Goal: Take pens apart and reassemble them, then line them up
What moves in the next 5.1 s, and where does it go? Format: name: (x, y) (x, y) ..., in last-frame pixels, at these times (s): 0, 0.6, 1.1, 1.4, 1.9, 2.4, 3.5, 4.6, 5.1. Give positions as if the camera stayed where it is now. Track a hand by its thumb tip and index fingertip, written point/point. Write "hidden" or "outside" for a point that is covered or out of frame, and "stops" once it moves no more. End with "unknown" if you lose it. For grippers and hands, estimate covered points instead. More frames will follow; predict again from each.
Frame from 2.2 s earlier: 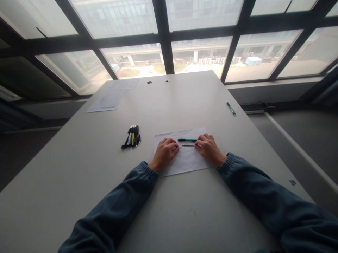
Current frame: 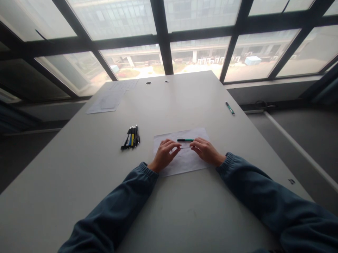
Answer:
green pen with black grip: (187, 141) (187, 141) (187, 141) (187, 141) (187, 141) (187, 141) (187, 141) (194, 138) (206, 135)
thin pen refill: (186, 148) (186, 145) (187, 144) (187, 142) (186, 143) (186, 145) (185, 147) (184, 143) (181, 139)
small pen tip cone: hidden (172, 149) (176, 148) (179, 147) (178, 145) (179, 145) (180, 147) hidden hidden
left hand: (180, 149)/(180, 147) (170, 145)/(169, 144) (175, 148)/(173, 149) (180, 148)/(178, 146) (179, 147)/(179, 144) (180, 148)/(179, 145) (180, 149)/(181, 148) (176, 145)/(177, 146) (173, 143)/(174, 143)
right hand: (192, 148)/(191, 149) (193, 146)/(191, 147) (193, 145)/(191, 147) (195, 142)/(192, 143) (194, 144)/(192, 146) (194, 145)/(191, 147) (192, 148)/(190, 150) (200, 139)/(199, 139) (211, 136)/(211, 137)

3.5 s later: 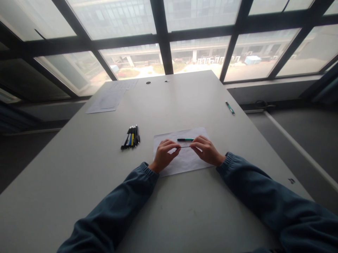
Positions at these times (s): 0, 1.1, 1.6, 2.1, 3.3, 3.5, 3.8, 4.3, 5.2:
green pen with black grip: (187, 140) (194, 137) (206, 135) (204, 137) (192, 145) stops
thin pen refill: (185, 147) (184, 143) (181, 139) (182, 140) hidden hidden hidden hidden hidden
left hand: (180, 149)/(181, 148) (176, 145)/(177, 145) (173, 143)/(174, 143) (175, 144)/(175, 144) (180, 148)/(180, 148) stops
right hand: (192, 148)/(190, 150) (200, 139)/(199, 139) (211, 136)/(211, 137) (209, 137)/(208, 137) (198, 145)/(198, 145) stops

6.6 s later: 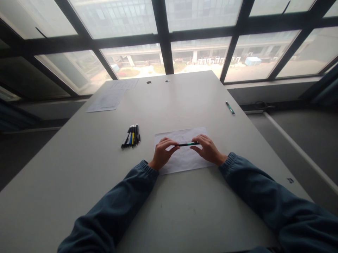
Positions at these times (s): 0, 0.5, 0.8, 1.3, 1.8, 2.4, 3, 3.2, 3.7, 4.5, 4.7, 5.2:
green pen with black grip: (190, 144) (190, 145) (190, 145) (189, 145) (189, 145) (189, 146) (190, 145) (190, 145) (190, 147) (190, 146) (191, 145) (200, 137)
small pen tip cone: (178, 145) (178, 146) (177, 145) (177, 145) (178, 144) (177, 145) (179, 144) (177, 144) (178, 146) (180, 146) (178, 143) (189, 145)
left hand: (180, 148)/(179, 145) (180, 148)/(179, 146) (180, 148)/(179, 144) (174, 143)/(174, 150) (179, 146)/(177, 145) (175, 143)/(173, 151) (179, 146)/(179, 144) (180, 147)/(179, 141) (177, 145)/(174, 153) (180, 148)/(181, 146) (179, 146)/(179, 143) (184, 155)/(185, 152)
right hand: (191, 147)/(192, 143) (192, 147)/(193, 147) (191, 146)/(192, 148) (192, 146)/(193, 148) (192, 146)/(193, 148) (192, 147)/(193, 148) (192, 146)/(193, 148) (192, 146)/(193, 148) (191, 148)/(193, 149) (192, 147)/(194, 149) (192, 148)/(192, 146) (209, 128)/(205, 132)

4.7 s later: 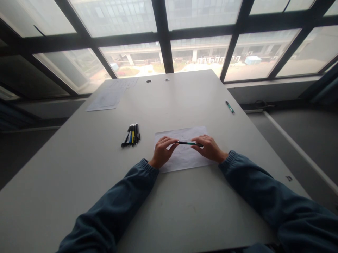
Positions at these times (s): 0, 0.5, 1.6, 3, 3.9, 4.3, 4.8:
green pen with black grip: (191, 143) (200, 136) (206, 141) (204, 140) (207, 139) (196, 146) (190, 139)
small pen tip cone: (178, 142) (189, 144) (197, 149) hidden (193, 139) hidden hidden
left hand: (179, 145)/(179, 142) (184, 153)/(185, 150) (184, 155)/(186, 144) (184, 155)/(186, 144) (184, 155)/(186, 142) (184, 151)/(184, 146) (179, 144)/(178, 142)
right hand: (192, 147)/(192, 144) (209, 127)/(205, 131) (219, 123)/(199, 133) (192, 143)/(198, 146) (196, 138)/(197, 140) (192, 146)/(191, 146) (204, 131)/(196, 136)

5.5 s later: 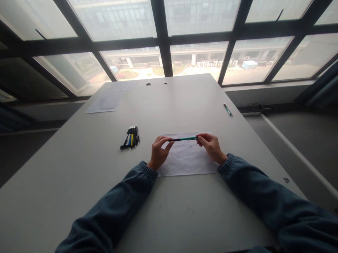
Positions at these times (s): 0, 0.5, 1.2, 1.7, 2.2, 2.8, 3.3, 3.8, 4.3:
green pen with black grip: (185, 139) (183, 140) (183, 141) (183, 140) (230, 106) (230, 109) stops
left hand: (173, 142)/(173, 140) (171, 141)/(171, 142) (170, 140)/(170, 143) stops
right hand: (198, 137)/(197, 137) (197, 141)/(195, 141) (196, 142)/(194, 143) (198, 143)/(194, 143) (237, 114)/(234, 115) (235, 116)/(234, 117) stops

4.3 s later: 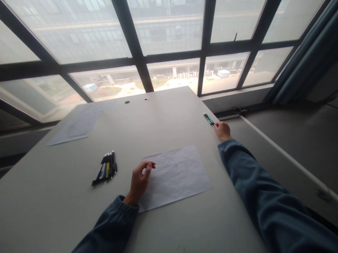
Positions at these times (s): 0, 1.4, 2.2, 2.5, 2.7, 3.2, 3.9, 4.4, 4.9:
left hand: (151, 164)/(154, 166) (151, 164)/(154, 166) (151, 168)/(155, 162) (154, 171)/(159, 166) (151, 169)/(157, 165) (117, 156)/(118, 156) (113, 159)/(110, 162) stops
right hand: (215, 125)/(215, 126) (220, 123)/(217, 125) (186, 162)/(183, 159) (186, 160)/(183, 157) (186, 158)/(184, 156) stops

